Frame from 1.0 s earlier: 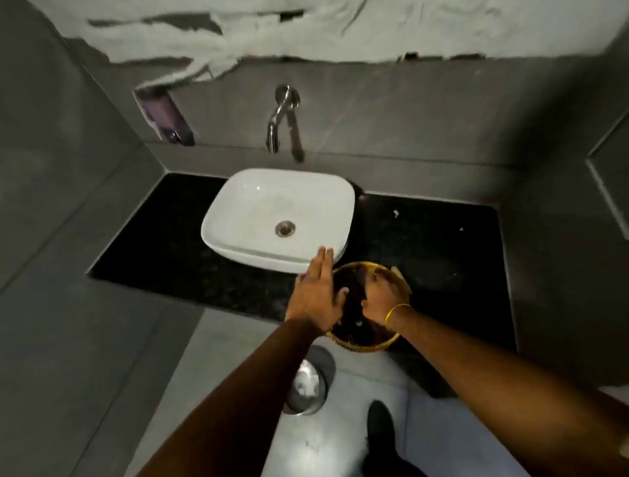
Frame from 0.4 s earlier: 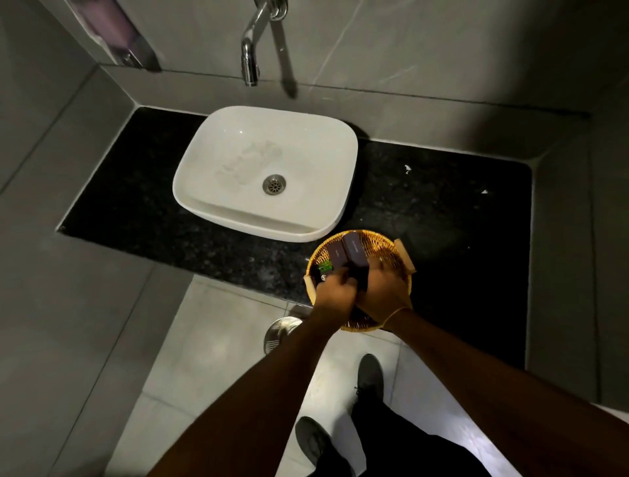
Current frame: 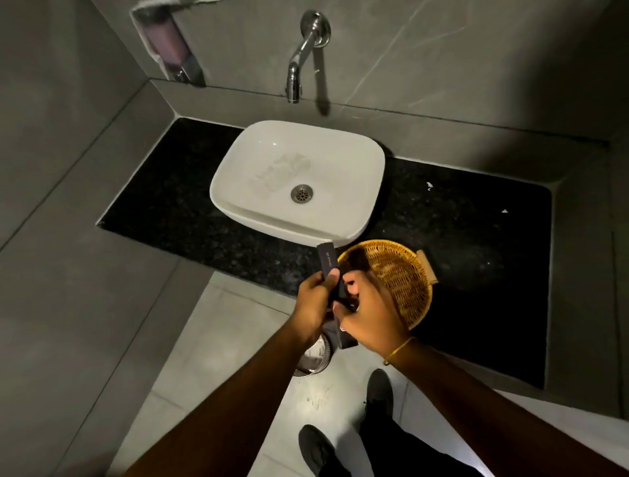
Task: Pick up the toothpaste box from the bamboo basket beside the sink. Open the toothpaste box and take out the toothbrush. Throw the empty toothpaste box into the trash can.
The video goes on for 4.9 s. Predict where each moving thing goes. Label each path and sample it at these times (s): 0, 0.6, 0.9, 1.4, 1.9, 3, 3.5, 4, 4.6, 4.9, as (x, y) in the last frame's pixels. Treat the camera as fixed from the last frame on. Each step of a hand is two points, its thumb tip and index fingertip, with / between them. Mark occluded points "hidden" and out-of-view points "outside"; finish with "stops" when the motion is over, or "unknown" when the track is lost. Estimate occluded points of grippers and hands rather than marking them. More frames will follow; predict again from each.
long dark toothpaste box: (336, 293) (280, 379) (271, 388) (275, 333) (305, 303) (315, 266) (384, 238) (437, 218) (309, 360) (315, 375)
white toothbrush: hidden hidden hidden hidden hidden (176, 402) (260, 364) (263, 351) (223, 369) (240, 391)
left hand: (336, 275)/(345, 281) (268, 370)/(280, 375) (252, 384)/(266, 391) (230, 353)/(232, 345) (189, 344)/(211, 332) (214, 340)/(222, 336) (244, 349)/(261, 358) (235, 360)/(255, 359) (210, 395)/(221, 382) (223, 414)/(234, 403)
right hand: (338, 305)/(343, 282) (283, 333)/(269, 328) (277, 339)/(263, 335) (263, 421)/(262, 406) (320, 339)/(310, 328) outside unknown

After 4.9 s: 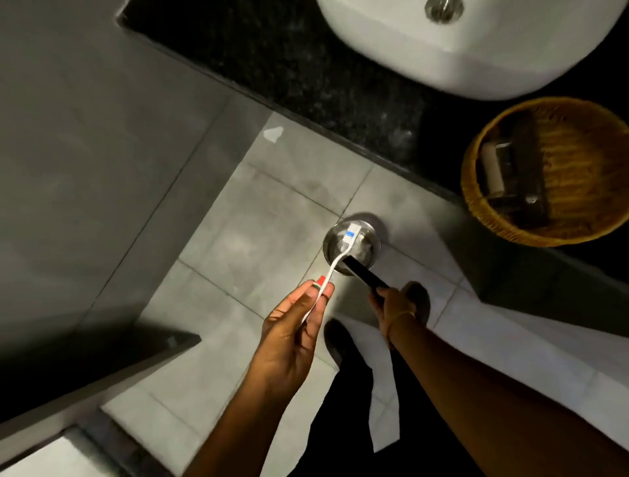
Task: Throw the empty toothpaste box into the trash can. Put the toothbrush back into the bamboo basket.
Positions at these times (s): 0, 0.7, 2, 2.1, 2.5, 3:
long dark toothpaste box: (368, 276) (353, 245) stops
white toothbrush: (331, 270) (337, 298) (590, 170) (590, 167) (583, 171) (571, 176)
left hand: (312, 294)/(318, 284) (325, 320)/(329, 311) (577, 164)/(573, 157) (572, 155)/(579, 149) (582, 146)/(565, 151) (571, 157)/(562, 169)
right hand: (380, 289)/(373, 293) (363, 280)/(357, 279) (583, 166)/(586, 157) (586, 163)/(586, 157) (585, 149)/(573, 165) (581, 166)/(570, 168)

